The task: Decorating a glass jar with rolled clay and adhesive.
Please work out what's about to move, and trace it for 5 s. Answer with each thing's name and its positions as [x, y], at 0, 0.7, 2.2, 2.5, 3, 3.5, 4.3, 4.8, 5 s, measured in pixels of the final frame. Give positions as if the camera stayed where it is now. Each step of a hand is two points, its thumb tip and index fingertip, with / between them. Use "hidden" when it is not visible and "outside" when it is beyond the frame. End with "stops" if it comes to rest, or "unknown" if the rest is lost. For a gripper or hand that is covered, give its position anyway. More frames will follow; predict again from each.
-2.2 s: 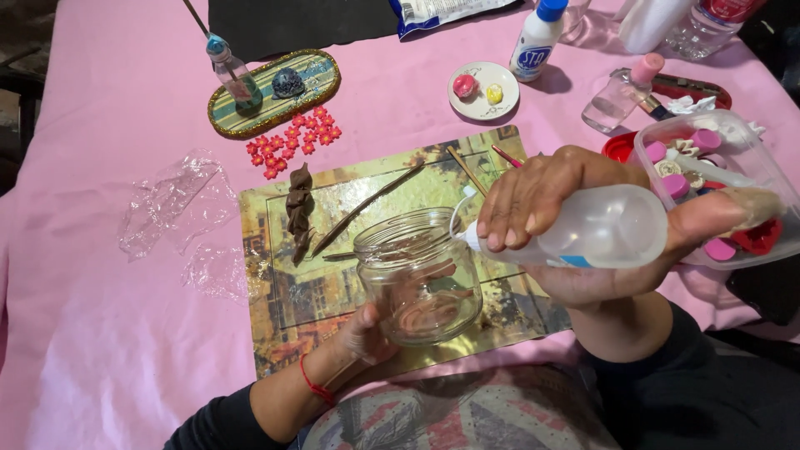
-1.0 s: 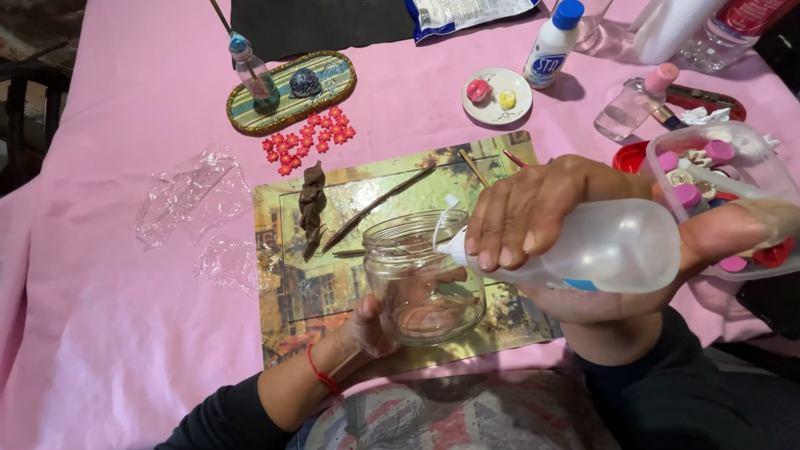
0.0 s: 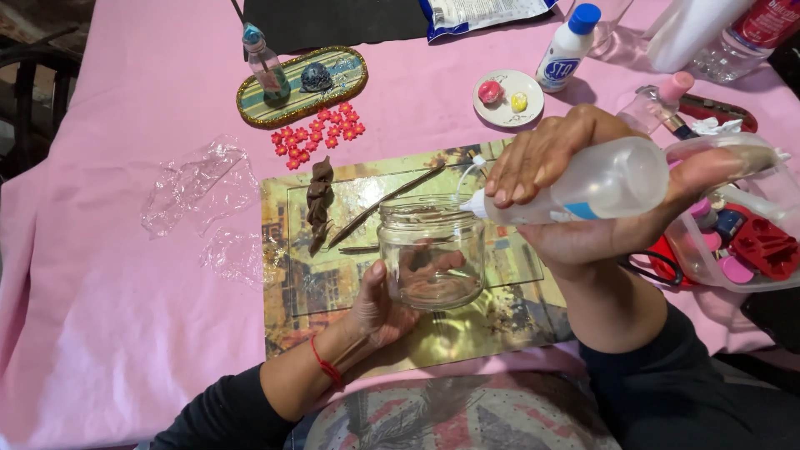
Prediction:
clear glass jar: [432, 252] [426, 249] [416, 250] [419, 251] [412, 247] [410, 246] [416, 254] [414, 241] [410, 237]
clear squeeze bottle of glue: [581, 184] [591, 179] [603, 172] [604, 178] [596, 167] [622, 138] [606, 82] [619, 97] [617, 99]
left hand: [382, 269]/[429, 242] [375, 253]/[429, 241] [365, 253]/[436, 239] [366, 254]/[438, 237] [361, 253]/[435, 235] [360, 253]/[433, 235] [364, 258]/[437, 239] [367, 262]/[417, 229] [363, 257]/[417, 224]
right hand: [748, 189]/[536, 201] [743, 182]/[541, 199] [735, 165]/[552, 180] [744, 178]/[554, 182] [726, 174]/[562, 160] [657, 156]/[673, 78] [617, 114]/[589, 93] [605, 122]/[604, 108] [607, 124]/[608, 111]

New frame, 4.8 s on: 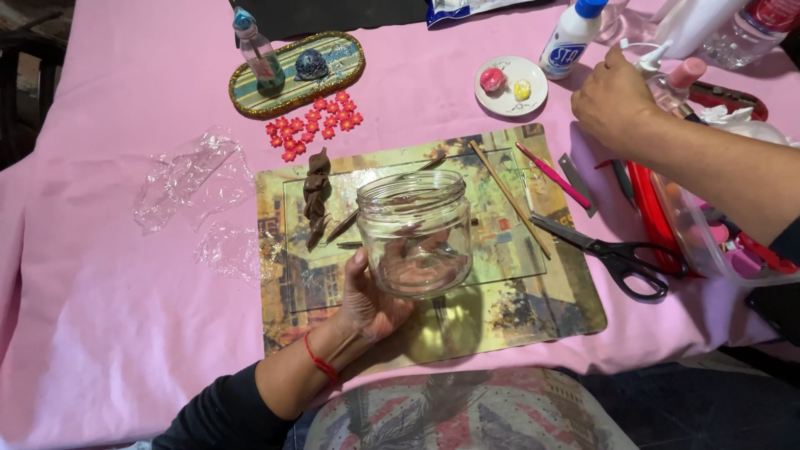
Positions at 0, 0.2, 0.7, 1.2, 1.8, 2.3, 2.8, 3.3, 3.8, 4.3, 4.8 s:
clear glass jar: [415, 235] [411, 230] [400, 224] [403, 227] [409, 232] [412, 244] [420, 243] stops
clear squeeze bottle of glue: [631, 85] [629, 87] [618, 101] stops
long thin brown clay strip: [381, 194] [381, 194] [381, 194] [385, 193] [366, 189] [303, 179] [281, 212] [312, 199] [365, 203] [399, 208] [409, 210]
left hand: [366, 256]/[418, 222] [363, 251]/[418, 217] [350, 249]/[401, 214] [342, 243]/[401, 214] [358, 252]/[411, 221] [363, 250]/[395, 243] [369, 252]/[418, 224] stops
right hand: [613, 112]/[613, 97] [616, 114]/[617, 100] [561, 129]/[548, 127] [417, 188]/[407, 167] [390, 54]/[380, 49] [303, 195]/[281, 184] [309, 173]/[299, 169] [355, 164]/[349, 160] [425, 189]/[413, 179] [478, 207]/[442, 206] [496, 204]/[461, 198]

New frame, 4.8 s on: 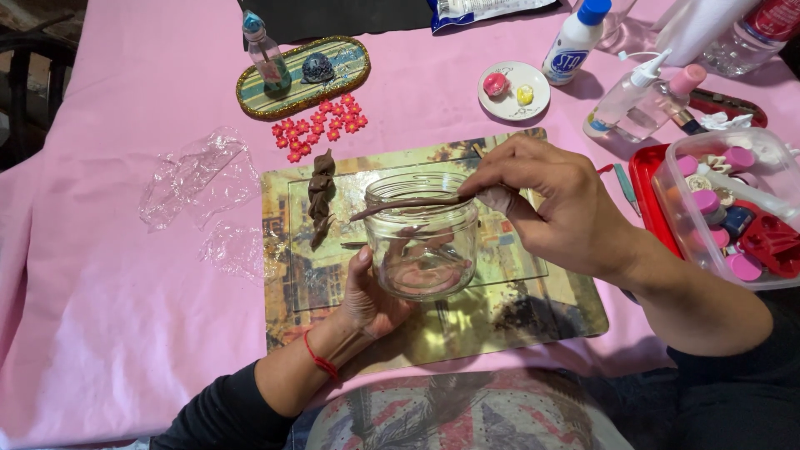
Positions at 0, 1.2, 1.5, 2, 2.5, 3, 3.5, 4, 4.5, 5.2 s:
clear glass jar: [421, 236] [418, 239] [418, 239] [415, 238] [415, 239] [417, 238] [421, 243] [433, 248] [433, 247] [428, 243]
long thin brown clay strip: [415, 202] [421, 196] [420, 197] [416, 194] [415, 195] [417, 192] [422, 195] [433, 207] [436, 220] [406, 222]
left hand: [371, 254]/[416, 224] [353, 243]/[425, 224] [353, 244]/[427, 225] [349, 243]/[427, 222] [348, 241]/[427, 222] [352, 238]/[428, 224] [356, 239]/[434, 230] [368, 242]/[439, 231] [405, 262]/[428, 232] [413, 261]/[411, 220]
right hand: [499, 202]/[464, 194] [483, 181]/[472, 170] [473, 196]/[463, 179] [475, 195]/[479, 184] [485, 193]/[477, 200] [494, 181]/[484, 166] [486, 209]/[470, 190] [508, 211]/[480, 187] [443, 232]/[418, 205] [427, 219]/[413, 194]

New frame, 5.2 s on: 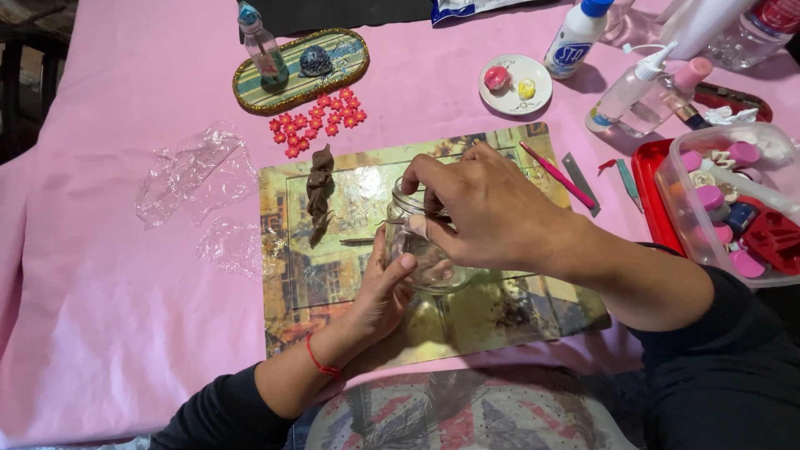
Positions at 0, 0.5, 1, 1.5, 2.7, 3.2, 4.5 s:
clear glass jar: [428, 243] [424, 240] [426, 243] [431, 236] [396, 218] [419, 229] [430, 236]
long thin brown clay strip: [406, 221] [405, 216] [412, 215] [418, 215] [396, 183] [420, 207] [423, 209]
shorter thin brown clay strip: [369, 241] [369, 241] [369, 241] [369, 241] [410, 233] [411, 233] [428, 200]
left hand: [413, 260]/[410, 219] [415, 265]/[401, 218] [420, 269]/[402, 220] [406, 262]/[409, 213] [341, 239]/[385, 206] [371, 246]/[400, 229] [392, 253]/[430, 223]
right hand: [427, 218]/[413, 193] [407, 223]/[410, 188] [418, 214]/[405, 181] [436, 204]/[429, 169] [450, 233]/[446, 221] [444, 223]/[435, 215] [455, 202]/[462, 195]

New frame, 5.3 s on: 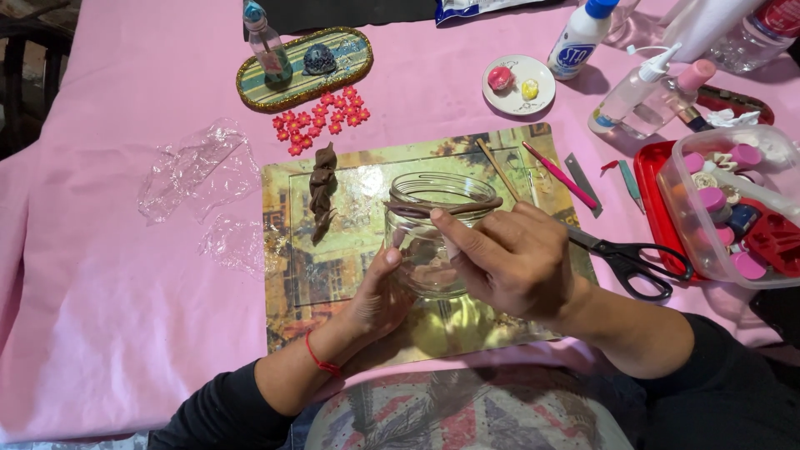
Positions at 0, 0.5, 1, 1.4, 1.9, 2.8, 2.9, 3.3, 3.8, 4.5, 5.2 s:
clear glass jar: [438, 238] [436, 234] [436, 237] [430, 235] [428, 240] [423, 247] stops
long thin brown clay strip: [438, 215] [434, 212] [435, 213] [430, 205] [428, 209] [424, 216] [422, 216] [419, 209] [423, 204] stops
shorter thin brown clay strip: [442, 209] [439, 204] [440, 204] [433, 196] [432, 201] [427, 208] [425, 208] [422, 203] [425, 198] stops
left hand: [395, 253]/[416, 215] [390, 250]/[419, 220] [389, 251]/[422, 220] [375, 256]/[423, 230] [365, 242]/[422, 225] [360, 233]/[436, 232] [358, 234]/[439, 234] [360, 228]/[445, 237] [362, 226]/[444, 236] [363, 229]/[444, 240] [364, 227]/[448, 242]
right hand: [458, 235]/[434, 214] [468, 222]/[469, 210] [469, 207]/[495, 187] [489, 204]/[493, 185] [490, 197]/[497, 185] [494, 204]/[500, 184] [492, 206]/[500, 184] [483, 205]/[486, 185] [480, 208]/[475, 198] [491, 201]/[484, 211] [500, 202]/[476, 197]

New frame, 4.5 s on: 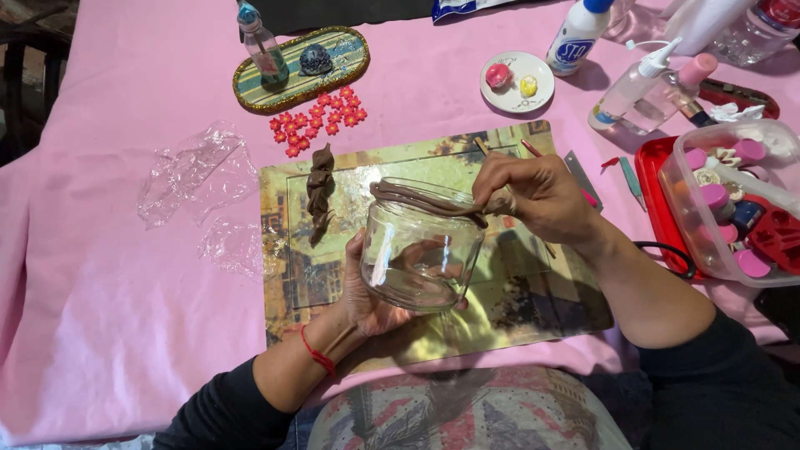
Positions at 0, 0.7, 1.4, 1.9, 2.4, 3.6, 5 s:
long thin brown clay strip: [426, 207] [423, 206] [428, 209] [427, 209] [419, 215] [402, 205] [402, 204]
shorter thin brown clay strip: [429, 200] [426, 198] [431, 201] [429, 201] [422, 208] [406, 199] [406, 197]
left hand: [360, 229]/[441, 238] [361, 226]/[446, 241] [356, 239]/[436, 230] [356, 239]/[432, 225] [366, 245]/[427, 226] [410, 265]/[406, 209] [417, 269]/[398, 214]
right hand: [486, 199]/[479, 208] [495, 199]/[472, 195] [539, 289]/[477, 182] [517, 295]/[459, 216] [502, 293]/[434, 217] [438, 307]/[400, 220] [432, 297]/[389, 217]

